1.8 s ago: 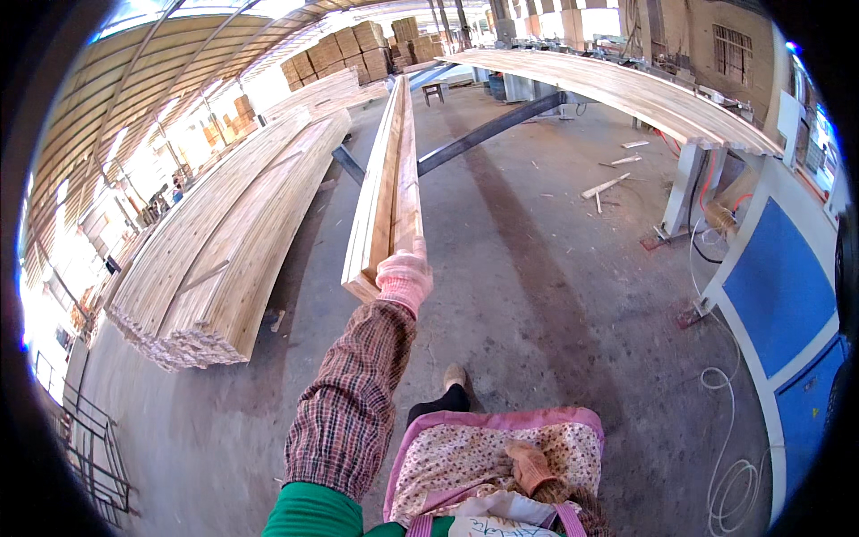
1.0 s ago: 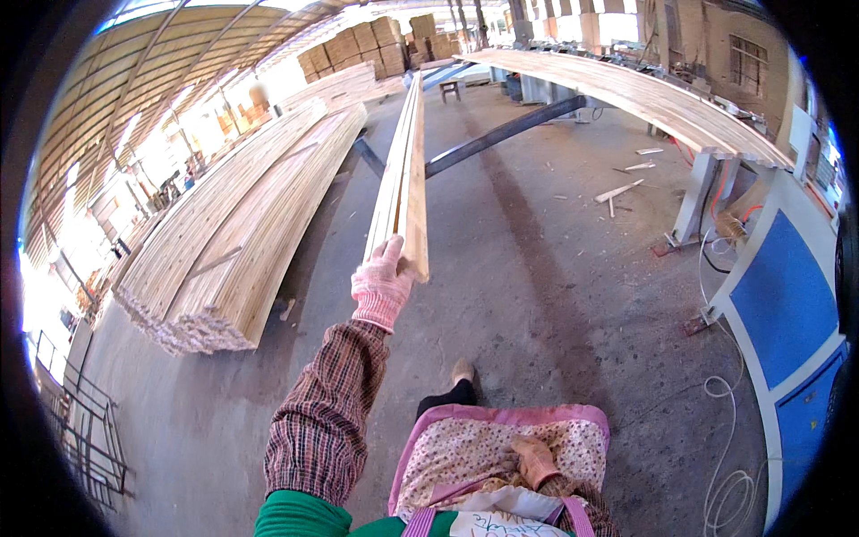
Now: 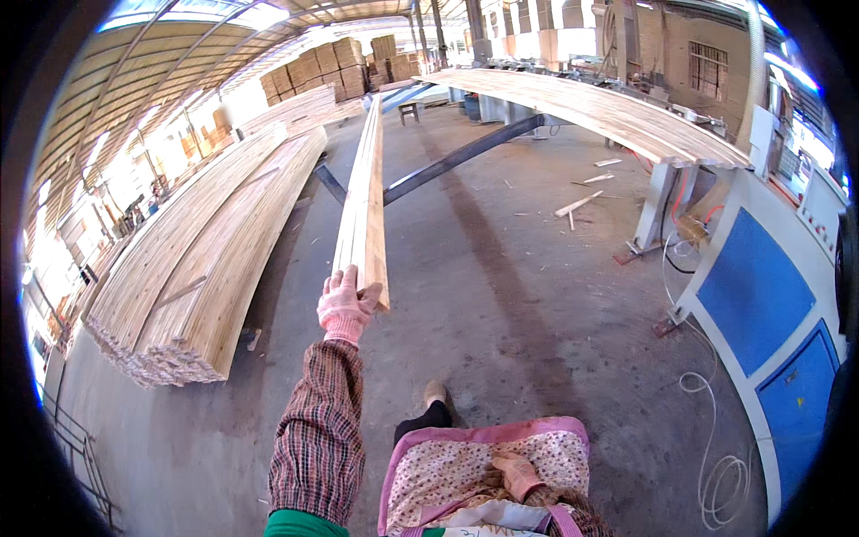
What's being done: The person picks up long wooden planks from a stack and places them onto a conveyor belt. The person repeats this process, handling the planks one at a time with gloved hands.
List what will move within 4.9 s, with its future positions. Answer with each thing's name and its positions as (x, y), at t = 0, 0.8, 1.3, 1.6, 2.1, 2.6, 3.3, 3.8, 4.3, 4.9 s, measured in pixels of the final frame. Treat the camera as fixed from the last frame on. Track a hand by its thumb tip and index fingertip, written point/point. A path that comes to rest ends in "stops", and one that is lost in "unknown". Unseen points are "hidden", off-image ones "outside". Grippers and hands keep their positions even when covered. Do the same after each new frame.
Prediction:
long wooden plank: hidden hidden (501, 132) (501, 132) (478, 166) (445, 179) (417, 194) (412, 191) (410, 205) (403, 216)
left hand: (375, 287)/(349, 268) (376, 287)/(350, 269) (376, 288)/(348, 269) (413, 282)/(378, 247) (496, 238)/(474, 217) (420, 263)/(407, 246) (393, 273)/(389, 271) (402, 275)/(391, 276) (397, 292)/(411, 292) (464, 315)/(446, 294)

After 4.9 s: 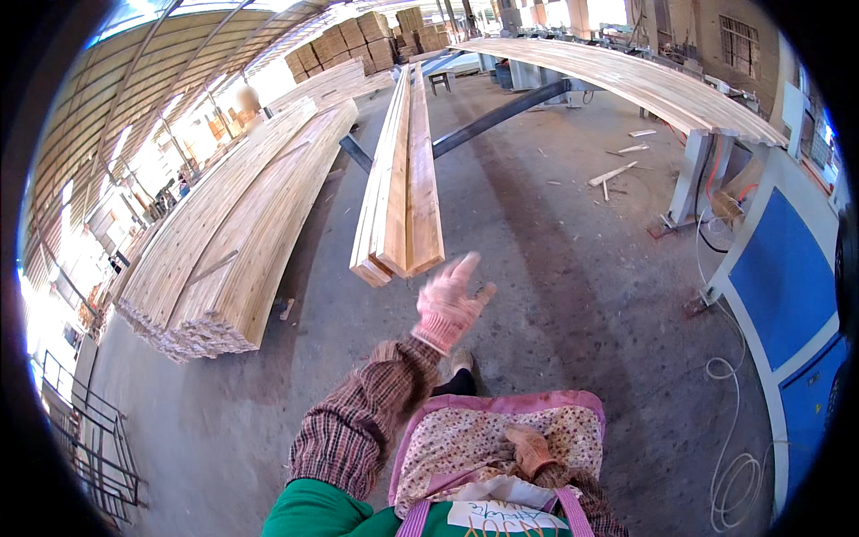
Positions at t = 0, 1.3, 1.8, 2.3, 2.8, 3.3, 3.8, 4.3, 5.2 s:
long wooden plank: (421, 181) (409, 171) (406, 162) stops
long wooden plank: hidden hidden hidden hidden hidden (488, 90) (488, 90) (473, 131) (469, 152)
left hand: (483, 280)/(467, 259) (427, 267)/(415, 245) (425, 262)/(412, 245) (420, 237)/(413, 237) (419, 236)/(412, 235) (421, 233)/(413, 235) (464, 231)/(434, 197) (461, 221)/(448, 205) (441, 222)/(430, 226)

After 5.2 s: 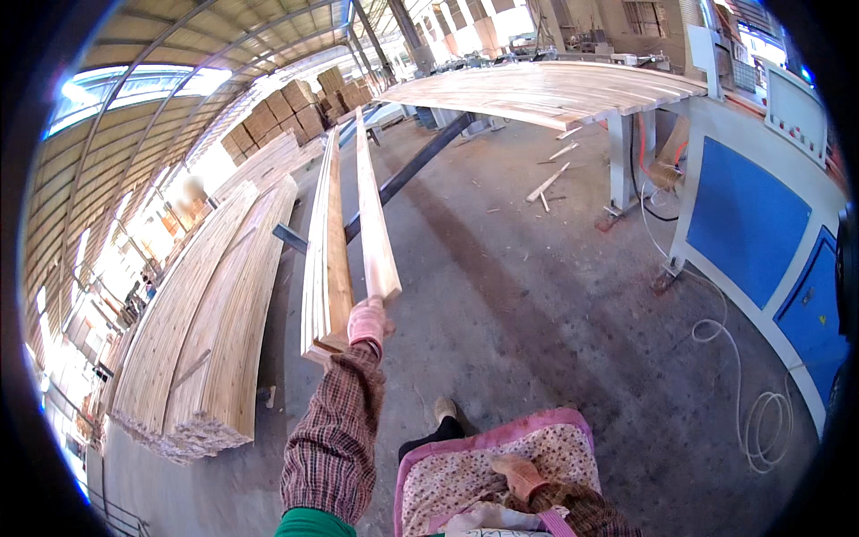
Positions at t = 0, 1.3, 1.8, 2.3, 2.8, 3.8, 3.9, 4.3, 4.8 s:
long wooden plank: (372, 222) (341, 235) (342, 242) (326, 258) (331, 251) (341, 247) stops
left hand: (373, 290)/(366, 295) (364, 294)/(356, 311) (355, 299)/(354, 312) (354, 351)/(339, 331) (377, 341)/(363, 324) (341, 355)/(301, 337) (347, 356)/(306, 333) (356, 348)/(314, 320) (362, 349)/(325, 319)

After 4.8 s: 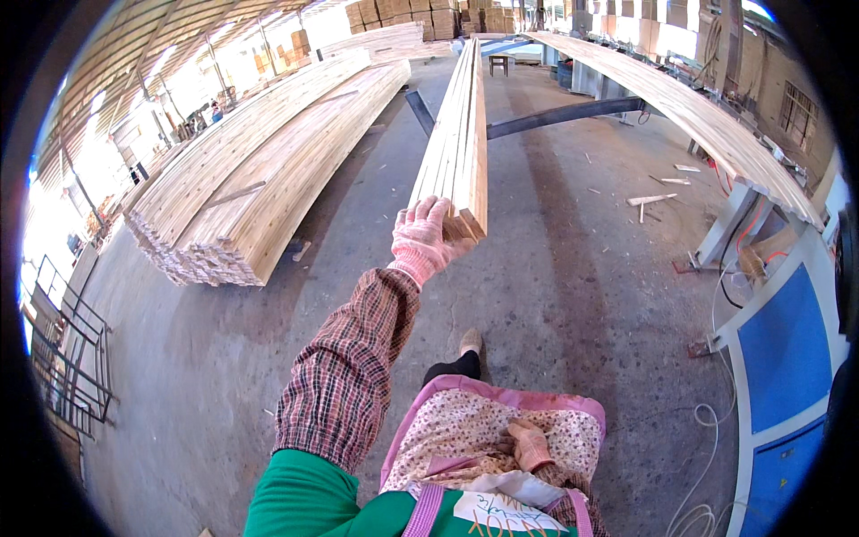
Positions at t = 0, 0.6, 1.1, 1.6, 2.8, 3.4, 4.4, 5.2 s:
left hand: (469, 250)/(443, 202) (472, 242)/(443, 202) (471, 242)/(442, 200) (470, 242)/(438, 201) (470, 237)/(450, 205) (511, 432)/(507, 427) stops

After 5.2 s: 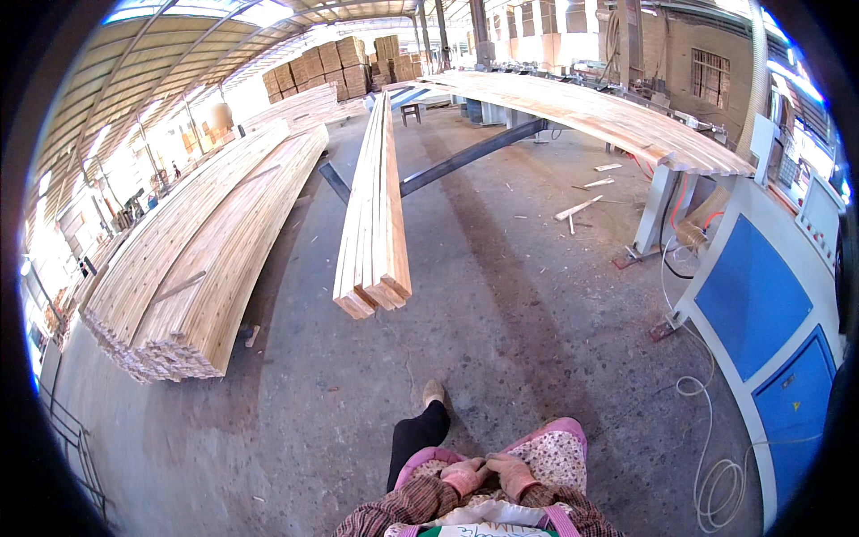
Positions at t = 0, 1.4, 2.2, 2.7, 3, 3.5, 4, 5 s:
long wooden plank: hidden hidden (425, 185) (425, 185) (425, 185) (442, 182) (420, 189) (413, 192)
left hand: (491, 470)/(486, 463) (490, 467)/(486, 462) (490, 466)/(485, 461) (488, 427)/(488, 406) (451, 276)/(436, 235) (419, 256)/(419, 230) (407, 250)/(392, 234) (462, 242)/(448, 230)

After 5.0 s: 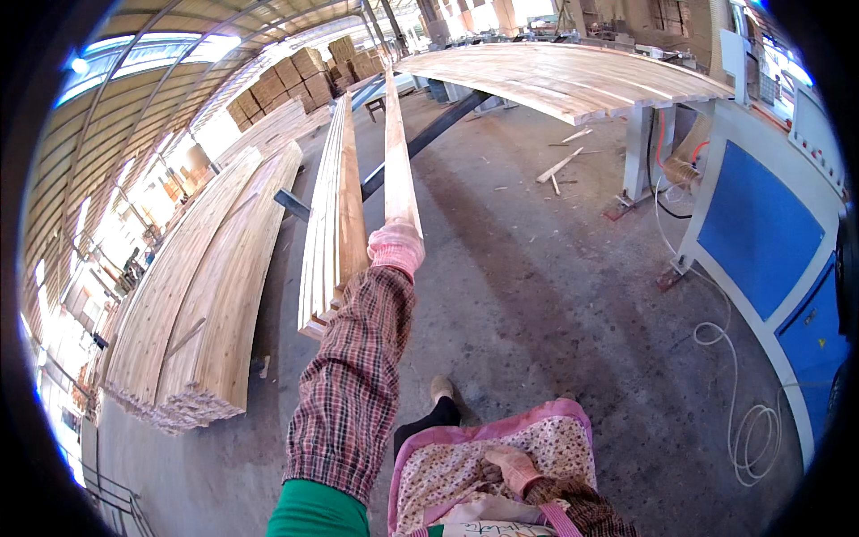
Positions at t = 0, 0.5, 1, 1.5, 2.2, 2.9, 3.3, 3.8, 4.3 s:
long wooden plank: (397, 168) (387, 188) (380, 188) (362, 197) (358, 196) stops
long wooden plank: hidden hidden hidden hidden hidden (508, 84) (507, 79) (480, 109) (398, 191)
left hand: (413, 240)/(398, 231) (387, 260)/(403, 255) (421, 268)/(402, 236) (365, 250)/(368, 255) (371, 246)/(357, 260) (435, 280)/(405, 276) (591, 144)/(563, 103) (508, 171)/(494, 159) (455, 297)/(429, 272)

